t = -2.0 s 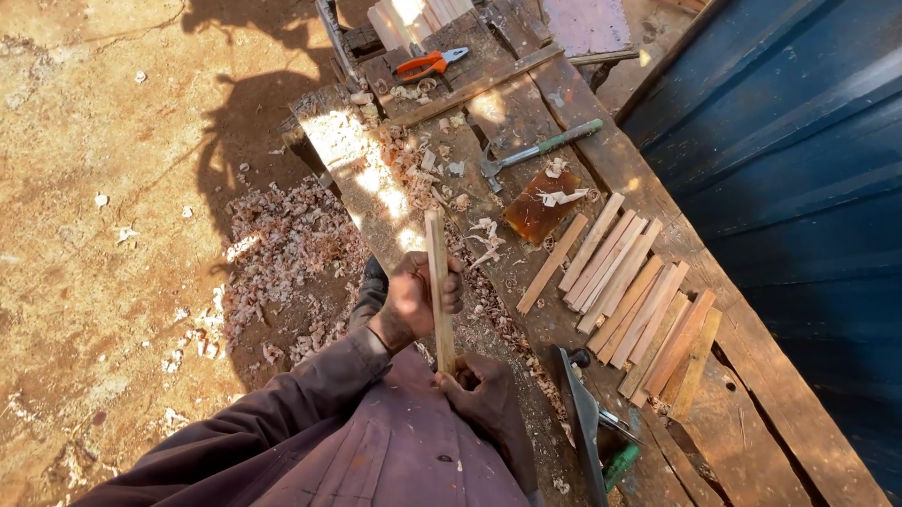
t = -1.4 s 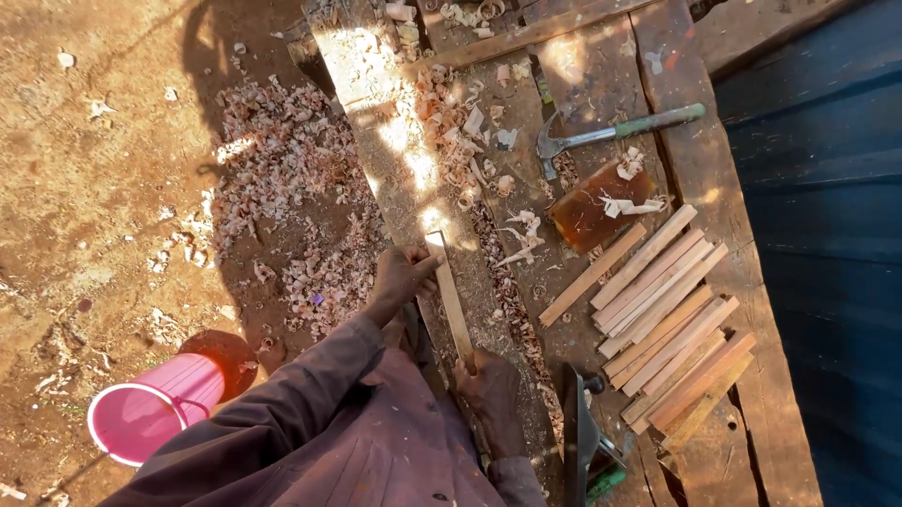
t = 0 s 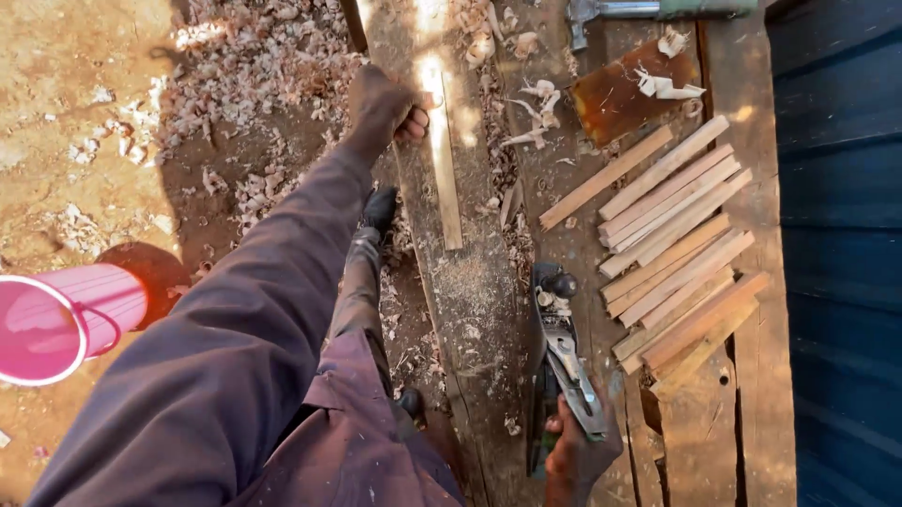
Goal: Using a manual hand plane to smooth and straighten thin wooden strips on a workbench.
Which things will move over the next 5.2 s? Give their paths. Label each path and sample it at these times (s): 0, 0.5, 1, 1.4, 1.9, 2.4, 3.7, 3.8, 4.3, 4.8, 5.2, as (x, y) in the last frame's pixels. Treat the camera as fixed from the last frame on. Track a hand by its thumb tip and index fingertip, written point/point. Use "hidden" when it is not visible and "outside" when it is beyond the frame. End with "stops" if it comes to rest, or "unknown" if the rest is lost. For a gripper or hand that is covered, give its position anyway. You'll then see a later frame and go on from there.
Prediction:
thin pale wooden strip: (443, 158) (434, 149) hidden hidden hidden (443, 158) (423, 169) (432, 163) (431, 164) (440, 168) (443, 165)
metal hand plane with green handle: (562, 363) (459, 312) (439, 124) (457, 191) (438, 173) (461, 241) (429, 89) (434, 58) (445, 306) (436, 73) (455, 289)
left hand: (412, 93)/(420, 102) (411, 94)/(415, 104) (384, 60)/(370, 88) (415, 129)/(386, 139) (391, 120)/(409, 153) (433, 148)/(397, 144) (400, 137)/(396, 131) (423, 139)/(392, 130) (408, 134)/(402, 142) (434, 146)/(395, 132) (417, 144)/(392, 128)
right hand: (566, 395)/(590, 375) (449, 363)/(479, 331) (434, 149)/(453, 117) (445, 223)/(470, 189) (428, 206)/(446, 175) (461, 274)/(479, 249) (414, 121)/(434, 90) (416, 73)/(435, 35) (442, 334)/(461, 306) (429, 98)/(445, 70) (441, 321)/(461, 290)

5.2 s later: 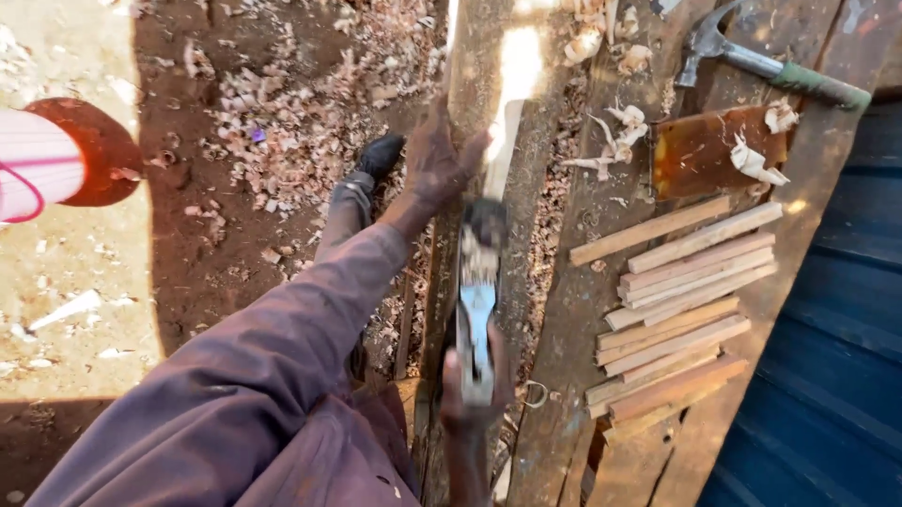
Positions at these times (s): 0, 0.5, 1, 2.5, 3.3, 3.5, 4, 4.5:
metal hand plane with green handle: (478, 307) (551, 42) (484, 264) (546, 88) (547, 46) (523, 149) (491, 164) (517, 178)
left hand: (478, 125)/(454, 95) (499, 134)/(453, 97) (473, 114)/(460, 113) (488, 129)/(455, 106) (490, 125)/(454, 111) (491, 128)/(454, 114) (454, 105)/(461, 119) (488, 130)/(454, 119)
right hand: (458, 343)/(488, 315) (524, 104)/(563, 80) (471, 312)/(500, 284) (520, 131)/(558, 110) (535, 65)/(565, 30) (508, 189)/(542, 168) (478, 208)/(507, 182) (506, 222)/(537, 202)

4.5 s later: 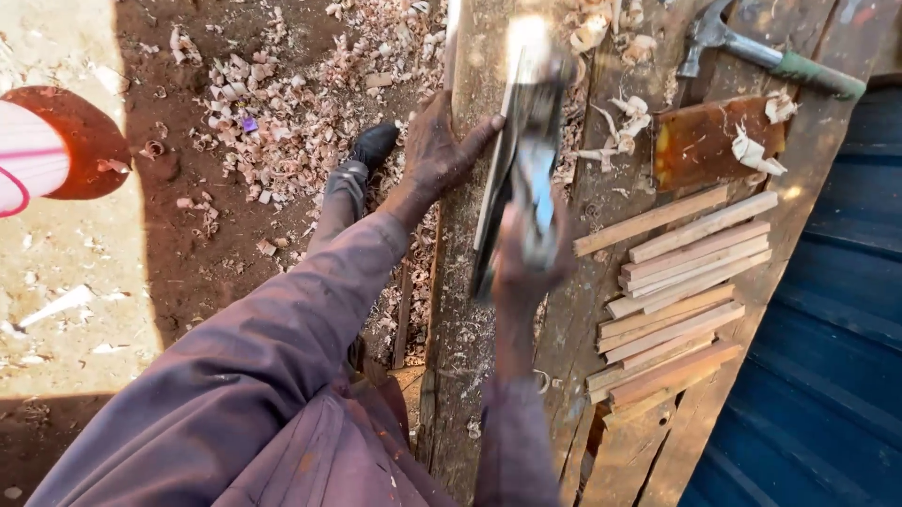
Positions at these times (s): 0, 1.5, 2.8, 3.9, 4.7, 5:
thin pale wooden strip: (496, 158) (512, 119) (512, 119) (503, 157) (507, 165) (510, 167)
metal hand plane with green handle: (530, 172) (495, 236) (538, 111) (526, 421) (531, 418) (533, 410)
left hand: (500, 123)/(463, 111) (474, 95)/(470, 121) (476, 96)/(476, 123) (493, 169)/(468, 196) (514, 180)/(511, 183) (522, 178)/(506, 182)
right hand: (519, 216)/(550, 196) (476, 281)/(510, 253) (535, 152)/(555, 128) (514, 459)/(541, 428) (518, 455)/(545, 424) (523, 452)/(543, 418)

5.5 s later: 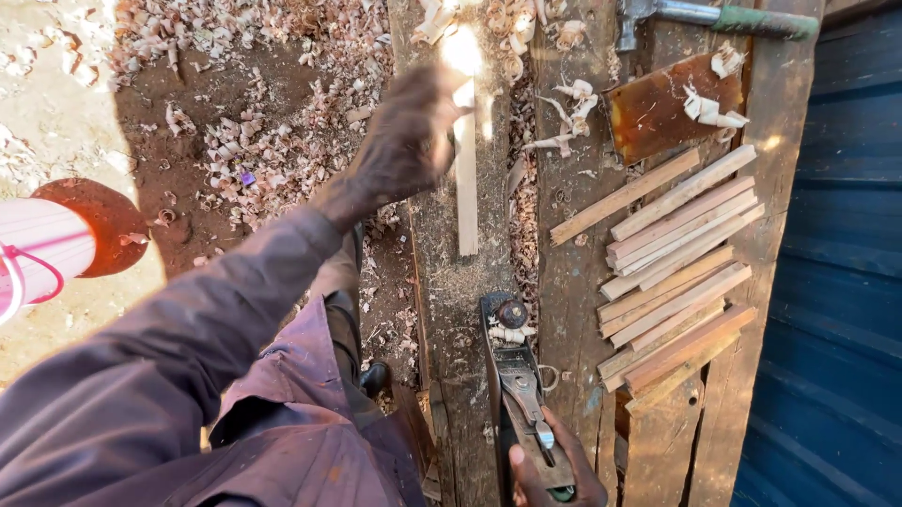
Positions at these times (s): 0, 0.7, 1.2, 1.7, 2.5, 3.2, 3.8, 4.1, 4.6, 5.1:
thin pale wooden strip: (465, 158) (457, 123) (461, 156) (451, 142) (449, 160) (451, 161) (446, 164) (443, 166) (448, 160) (440, 139)
metal hand plane with green handle: (521, 397) (470, 243) (489, 37) (465, 271) (460, 313) (479, 66) (447, 165) (473, 52) (464, 318) (467, 21)
left hand: (462, 129)/(473, 107) (437, 92)/(412, 85) (451, 101)/(402, 69) (428, 90)/(404, 79) (437, 93)/(402, 81) (440, 96)/(405, 84) (397, 76)/(394, 71) (440, 97)/(401, 87) (436, 90)/(403, 87) (411, 72)/(407, 89)
right hand: (519, 432)/(545, 398) (468, 292)/(489, 258) (485, 52)/(491, 43) (458, 317)/(483, 285) (454, 356)/(480, 327) (474, 90)/(491, 62) (443, 203)/(459, 175) (470, 61)/(482, 41) (455, 359)/(483, 329) (465, 30)/(481, 6)

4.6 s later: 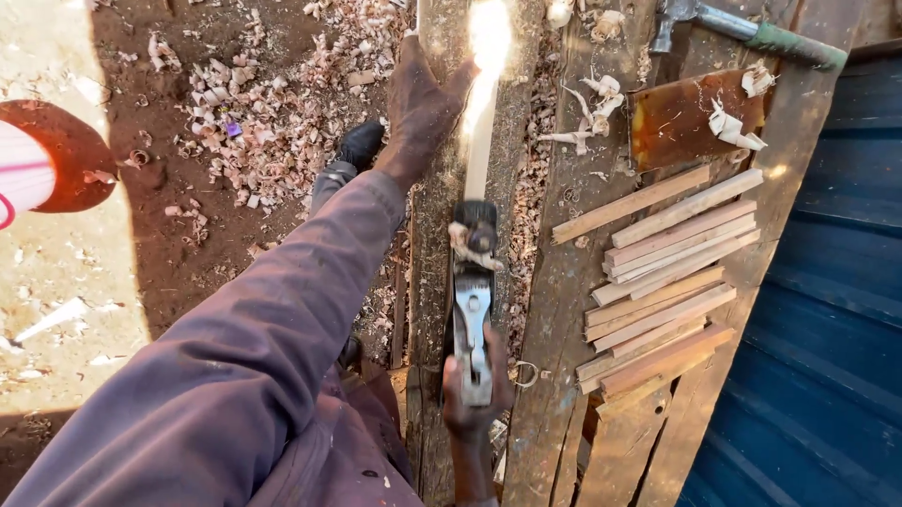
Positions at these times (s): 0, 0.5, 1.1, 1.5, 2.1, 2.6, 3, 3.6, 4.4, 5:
thin pale wooden strip: (479, 141) (486, 118) (486, 118) (486, 118) (488, 162) (496, 165) (491, 152) (496, 155) (499, 77) (493, 97)
metal hand plane with green handle: (474, 307) outside (468, 252) outside (487, 423) (503, 419) (498, 417) (506, 425) (489, 221) (493, 235)
left hand: (470, 62)/(434, 54) (453, 39)/(443, 57) (438, 41)/(433, 60) (431, 32)/(442, 52) (501, 167)/(481, 176) (491, 154)/(483, 179) (492, 133)/(481, 145) (490, 154)/(451, 165) (482, 250)/(479, 149) (480, 255)/(482, 158)
right hand: (460, 348)/(492, 321) (527, 1)/outside (459, 302)/(484, 274) outside (520, 452)/(494, 428) (497, 462)/(517, 430) (493, 459)/(512, 428) (496, 461)/(520, 421) (488, 259)/(514, 241) (490, 270)/(492, 252)

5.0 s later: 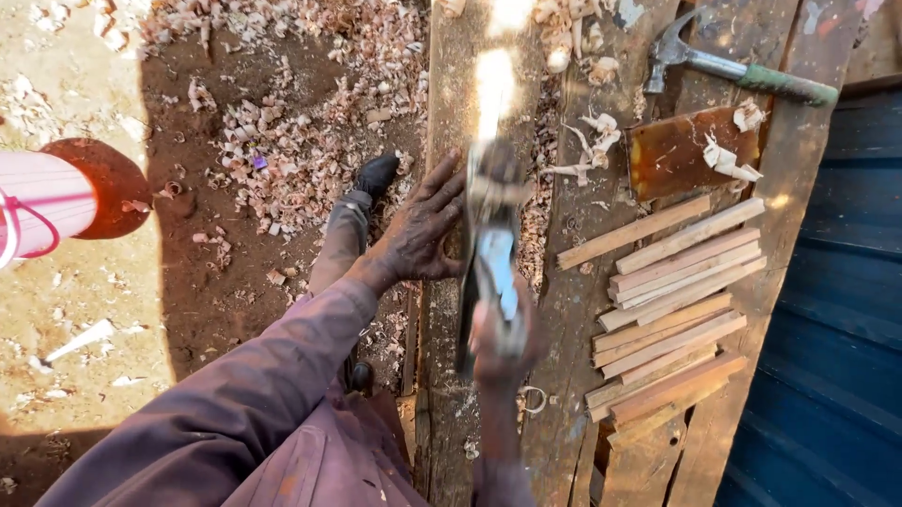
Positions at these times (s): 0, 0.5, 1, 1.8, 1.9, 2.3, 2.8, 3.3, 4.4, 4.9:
thin pale wooden strip: (489, 130) (480, 178) (480, 182) (471, 163) (449, 165) (453, 176) (468, 164) (461, 163) (458, 170) (460, 162)
metal hand plane with green handle: (493, 256) (521, 95) (479, 312) (549, 109) (544, 158) (509, 286) (451, 337) (540, 111) (533, 93) (420, 305)
left hand: (482, 276)/(483, 185) (479, 277)/(479, 180) (479, 274)/(479, 183) (461, 281)/(469, 192) (440, 276)/(455, 188) (440, 193)/(447, 203) (455, 176)/(458, 199) (451, 175)/(448, 218) (443, 178)/(444, 213) (417, 186)/(446, 189)
right hand: (490, 290)/(493, 273) (520, 109)/(533, 91) (472, 357)/(500, 332) (553, 147)/(582, 117) (558, 213)/(589, 177) (510, 351)/(526, 328) (458, 407)/(482, 352) (561, 146)/(570, 115) (549, 115)/(564, 87) (416, 372)/(442, 322)

